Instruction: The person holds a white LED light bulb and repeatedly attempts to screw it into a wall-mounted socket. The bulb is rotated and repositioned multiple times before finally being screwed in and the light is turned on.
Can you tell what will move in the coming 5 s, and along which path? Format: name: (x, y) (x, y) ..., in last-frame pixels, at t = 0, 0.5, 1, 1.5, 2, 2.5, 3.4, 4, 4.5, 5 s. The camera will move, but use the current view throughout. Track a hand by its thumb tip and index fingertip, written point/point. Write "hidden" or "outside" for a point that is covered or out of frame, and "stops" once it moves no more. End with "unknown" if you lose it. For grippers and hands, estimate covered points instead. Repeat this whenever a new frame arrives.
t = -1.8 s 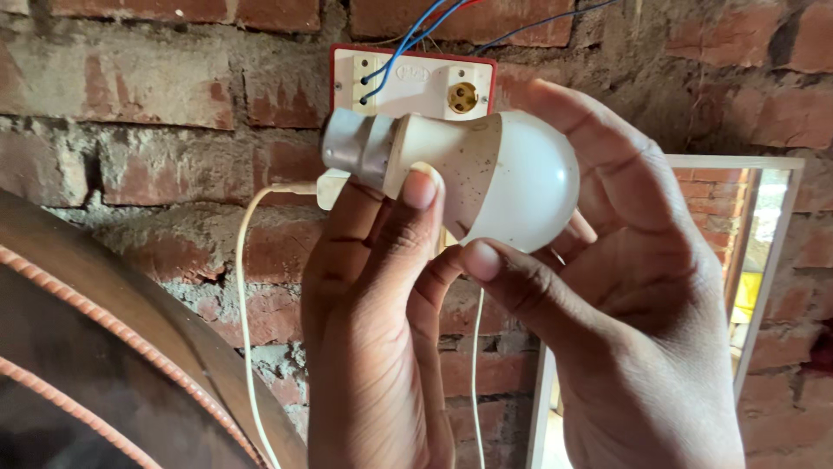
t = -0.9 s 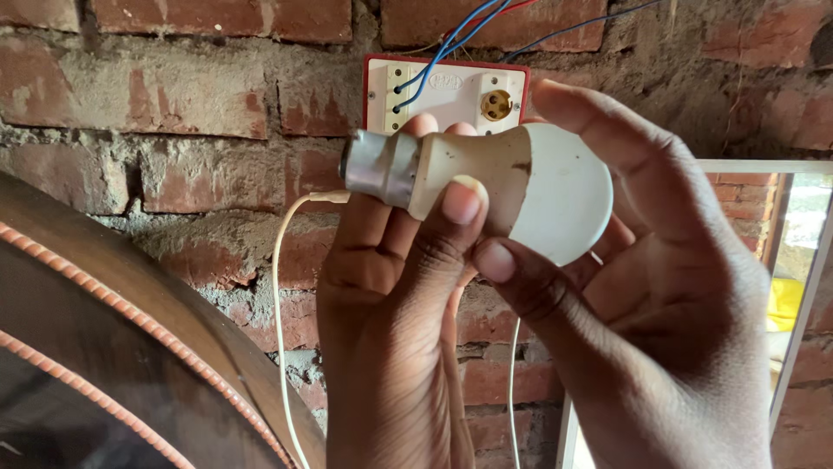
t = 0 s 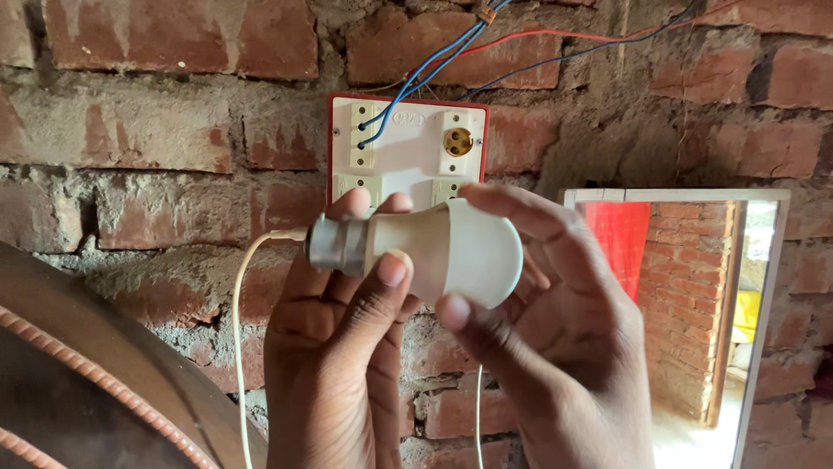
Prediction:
white LED light bulb: (423, 250) (441, 251) (432, 244) (424, 241) (415, 265) (428, 266) (410, 285) (393, 297) (380, 296) (391, 298)
left hand: (398, 265)/(365, 199) (436, 276)/(376, 196) (431, 278)/(360, 192) (406, 269)/(376, 203) (354, 268)/(338, 198) (345, 276)/(347, 205) (379, 316)/(360, 233) (394, 336)/(351, 243) (370, 330)/(342, 246) (364, 322)/(343, 235)
right hand: (446, 301)/(480, 192) (479, 301)/(515, 194) (462, 297)/(511, 191) (468, 272)/(490, 189) (472, 277)/(472, 216) (482, 282)/(477, 216) (459, 309)/(465, 230) (425, 327)/(450, 239) (432, 326)/(454, 239) (444, 337)/(464, 245)

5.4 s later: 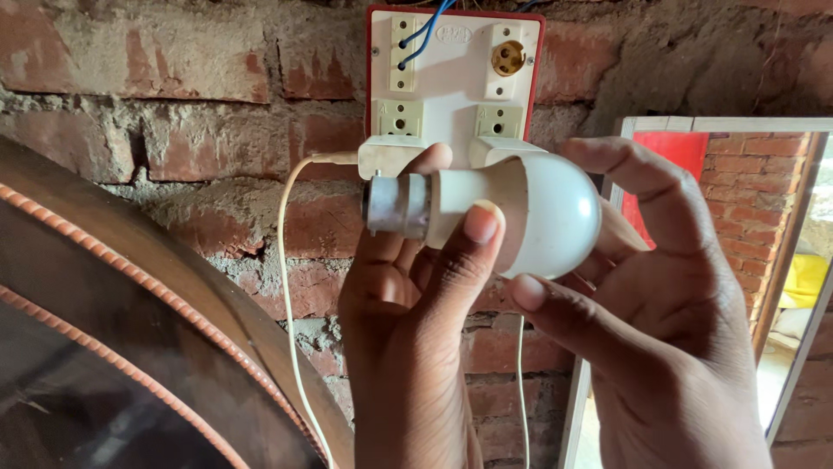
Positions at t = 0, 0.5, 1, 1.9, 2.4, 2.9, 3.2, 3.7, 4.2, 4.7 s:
white LED light bulb: (488, 211) (478, 202) (505, 185) (456, 200) (459, 197) (459, 204) (459, 187) (449, 187) (461, 206) (474, 233)
left hand: (489, 209)/(443, 149) (461, 212)/(424, 151) (474, 202)/(444, 149) (392, 225)/(336, 165) (370, 222)/(339, 162) (369, 230)/(321, 155) (350, 220)/(307, 150) (399, 219)/(312, 126) (450, 243)/(404, 157) (475, 259)/(430, 186)
right hand: (511, 271)/(573, 148) (510, 265)/(568, 155) (506, 245)/(573, 138) (492, 241)/(534, 135) (490, 264)/(562, 122) (520, 237)/(542, 145) (507, 250)/(570, 118) (497, 223)/(540, 113) (522, 227)/(548, 147) (543, 249)/(551, 182)

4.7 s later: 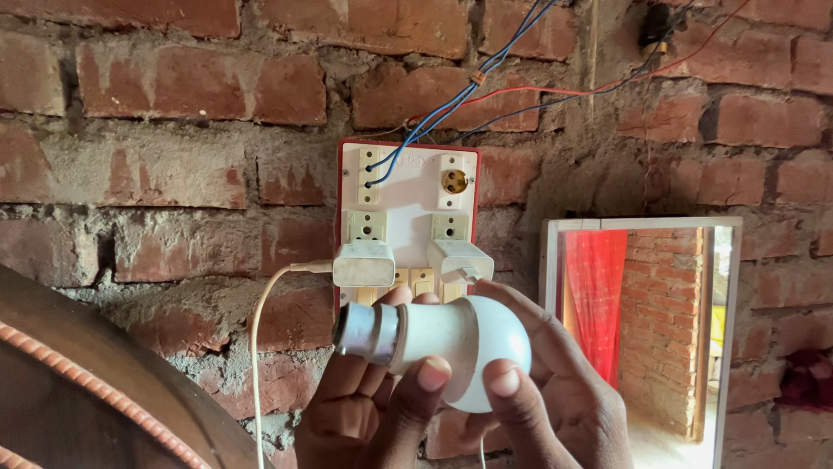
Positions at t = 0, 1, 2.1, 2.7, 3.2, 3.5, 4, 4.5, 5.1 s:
white LED light bulb: (440, 344) (425, 336) (421, 320) (424, 324) (443, 321) (457, 305) (440, 305) stops
left hand: (442, 370)/(401, 300) (423, 361)/(377, 294) (410, 335)/(378, 273) (420, 344)/(390, 279) (435, 340)/(404, 276) (449, 340)/(407, 263) (421, 324)/(396, 261) (441, 347)/(394, 264) (433, 321)/(395, 269)
right hand: (494, 361)/(497, 297) (457, 379)/(472, 298) (419, 378)/(463, 279) (438, 381)/(465, 276) (465, 363)/(483, 271) (495, 331)/(486, 265) (458, 360)/(475, 262) (458, 347)/(480, 264) (469, 355)/(475, 268)

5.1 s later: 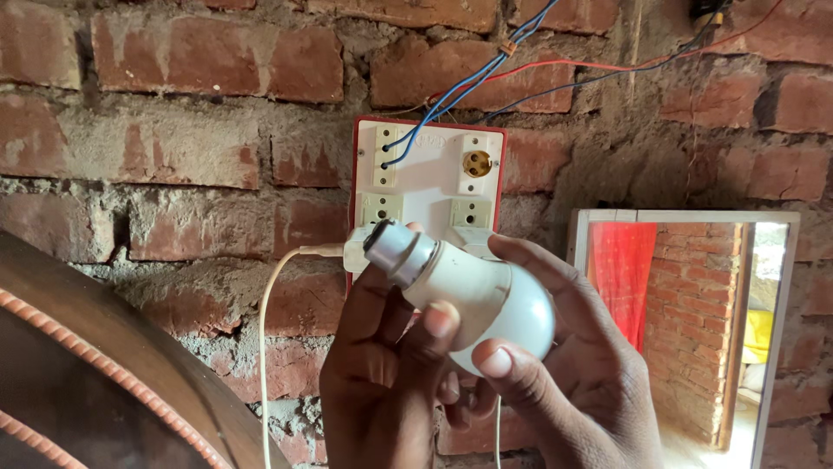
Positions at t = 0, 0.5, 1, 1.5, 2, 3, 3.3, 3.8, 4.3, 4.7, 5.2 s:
white LED light bulb: (466, 294) (464, 284) (441, 250) (434, 226) (446, 192) (389, 186) (377, 196) (396, 212) (470, 186) (456, 203) (498, 215)
left hand: (452, 313)/(411, 256) (443, 304)/(418, 237) (419, 263)/(418, 243) (429, 242)/(399, 180) (449, 204)/(426, 165) (377, 204)/(376, 162) (360, 201)/(371, 142) (495, 301)/(133, 40) (508, 310)/(528, 168) (442, 272)/(455, 189) (490, 296)/(492, 189)
right hand: (492, 355)/(501, 257) (481, 363)/(513, 242) (448, 307)/(483, 210) (456, 284)/(467, 192) (460, 247)/(463, 166) (419, 231)/(430, 166) (430, 201)/(373, 191) (528, 174)/(411, 195) (578, 168)/(465, 177) (571, 173)/(447, 191) (576, 217)/(495, 222)

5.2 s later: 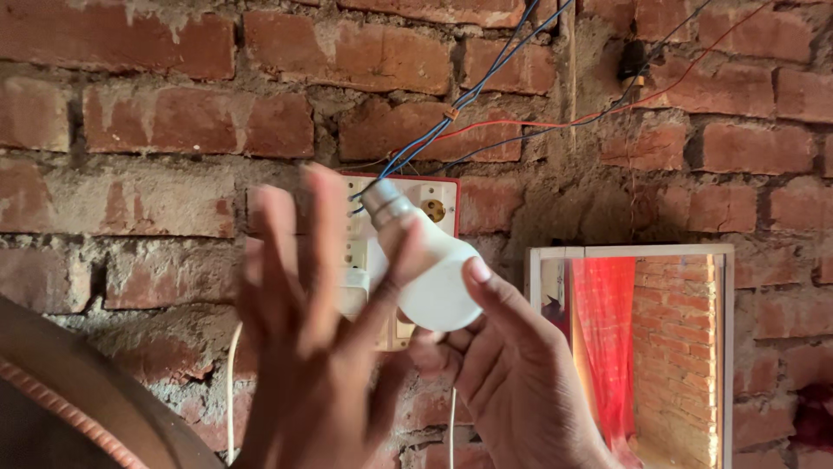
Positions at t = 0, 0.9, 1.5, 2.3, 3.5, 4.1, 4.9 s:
white LED light bulb: (424, 261) (442, 235) (457, 257) (410, 273) (411, 289) (412, 240) (379, 258)
left hand: (418, 331)/(409, 241) (463, 272)/(463, 181) (426, 285)/(425, 206) (363, 286)/(366, 262) (433, 314)/(397, 250) (411, 248)/(409, 212) (355, 267)/(358, 228)
right hand: (480, 262)/(427, 265) (498, 252)/(451, 218) (530, 254)/(458, 257) (431, 299)/(457, 215) (432, 346)/(458, 260) (428, 292)/(457, 191) (400, 321)/(417, 208)

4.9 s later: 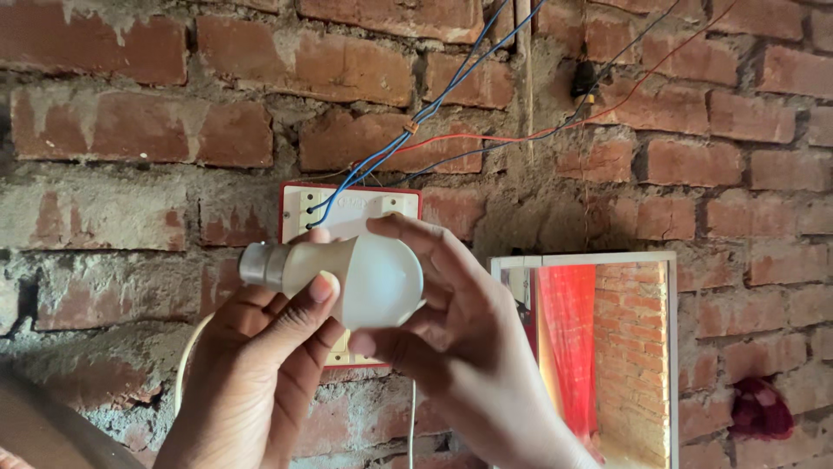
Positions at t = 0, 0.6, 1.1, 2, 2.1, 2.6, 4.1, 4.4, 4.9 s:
white LED light bulb: (341, 278) (317, 283) (336, 286) (341, 273) (351, 249) (381, 265) (307, 318) (323, 301) (335, 296)
left hand: (317, 286)/(321, 245) (293, 296)/(294, 264) (313, 310)/(312, 256) (295, 303)/(319, 275) (296, 337)/(312, 285) (397, 370)/(383, 255) (319, 350)/(297, 271) (311, 337)/(306, 264) (316, 339)/(328, 276)
right hand: (360, 344)/(379, 228) (336, 352)/(352, 231) (332, 365)/(369, 231) (330, 349)/(366, 222) (330, 322)/(388, 205) (375, 325)/(435, 244) (314, 416)/(327, 307) (327, 374)/(362, 279) (328, 389)/(337, 298)

